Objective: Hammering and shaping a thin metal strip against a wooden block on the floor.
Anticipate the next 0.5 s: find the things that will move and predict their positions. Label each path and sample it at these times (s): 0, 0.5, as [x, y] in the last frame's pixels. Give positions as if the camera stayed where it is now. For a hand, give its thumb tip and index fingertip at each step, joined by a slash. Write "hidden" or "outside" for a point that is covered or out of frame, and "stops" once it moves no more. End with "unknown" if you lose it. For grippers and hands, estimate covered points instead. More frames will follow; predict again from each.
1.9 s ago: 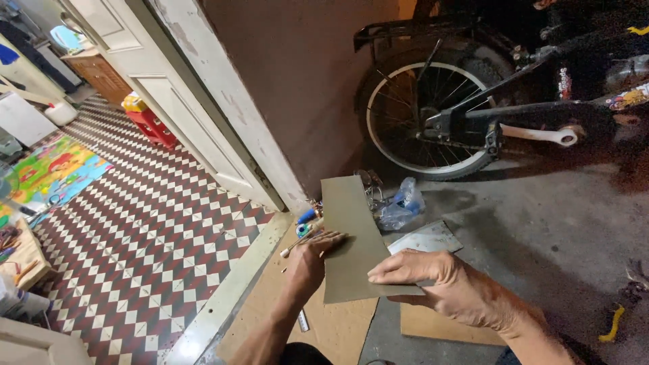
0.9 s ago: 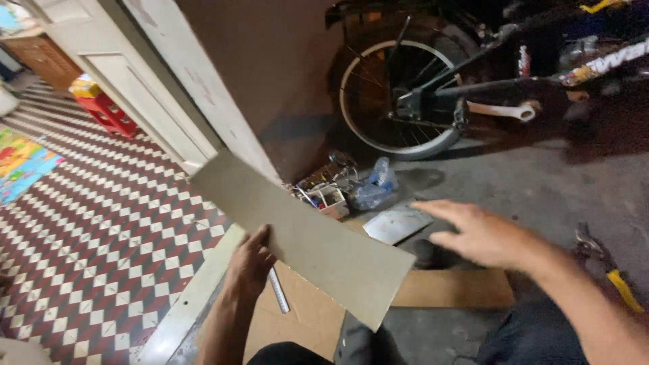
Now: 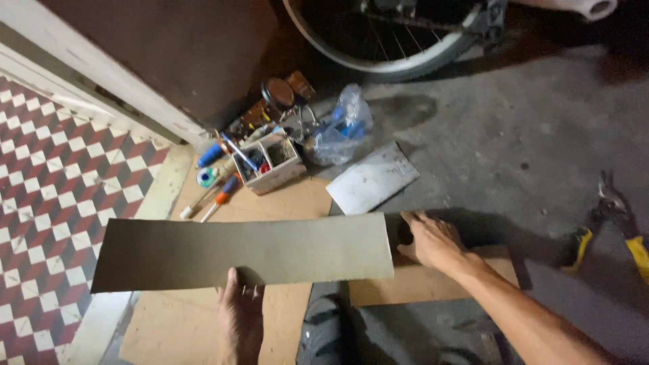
long grey metal strip: [248, 252] [297, 296]
small wooden-handled hammer: [489, 343] [506, 353]
dark round block: [405, 235] [423, 257]
left hand: [232, 274]/[239, 277] [283, 321]/[279, 309]
right hand: [402, 247]/[407, 213] [491, 364]/[504, 334]

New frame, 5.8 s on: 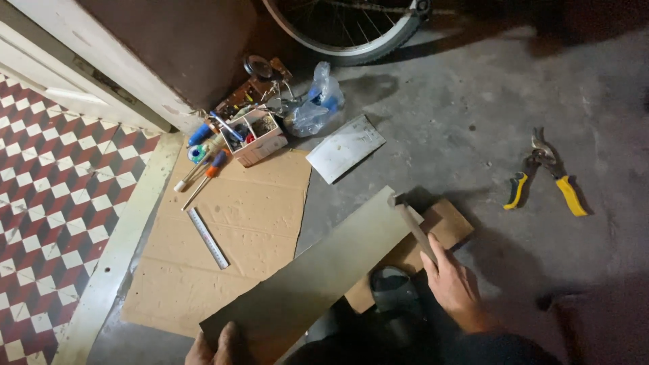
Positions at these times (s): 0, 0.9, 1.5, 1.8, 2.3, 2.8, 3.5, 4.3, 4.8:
long grey metal strip: [319, 276] [324, 281] [334, 275] [337, 273] [340, 265] [346, 260] [356, 253] [396, 220] [394, 215]
left hand: [231, 333]/[230, 316] [240, 330]/[236, 322] [249, 322]/[240, 310] [251, 318]/[242, 311] [254, 310]/[251, 303] [262, 306]/[260, 301] [272, 297]/[274, 296] [317, 260]/[316, 266] [316, 258]/[313, 265]

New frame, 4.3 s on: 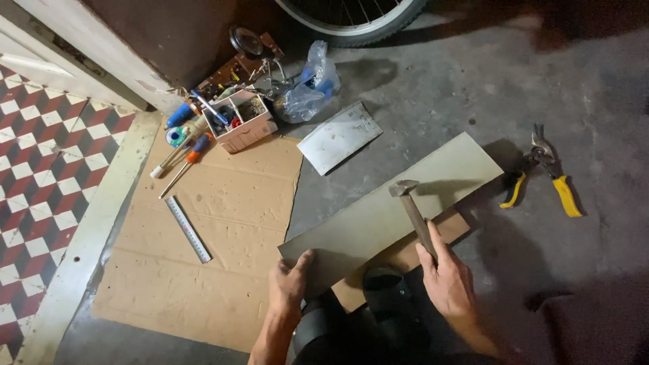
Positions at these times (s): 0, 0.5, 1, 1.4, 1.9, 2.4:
long grey metal strip: [391, 211] [390, 206] [389, 202] [392, 205] [406, 204] [403, 202]
small wooden-handled hammer: [417, 220] [410, 226] [416, 229] [420, 236] [411, 220] [410, 230]
left hand: [307, 254]/[306, 260] [306, 252]/[302, 258] [308, 249]/[306, 259] [310, 249]/[310, 257] [321, 249]/[317, 265] [322, 249]/[322, 260]
right hand: [420, 253]/[430, 223] [419, 255]/[425, 229] [422, 257]/[431, 234] [429, 266]/[435, 243] [415, 254]/[424, 227] [418, 260]/[426, 237]

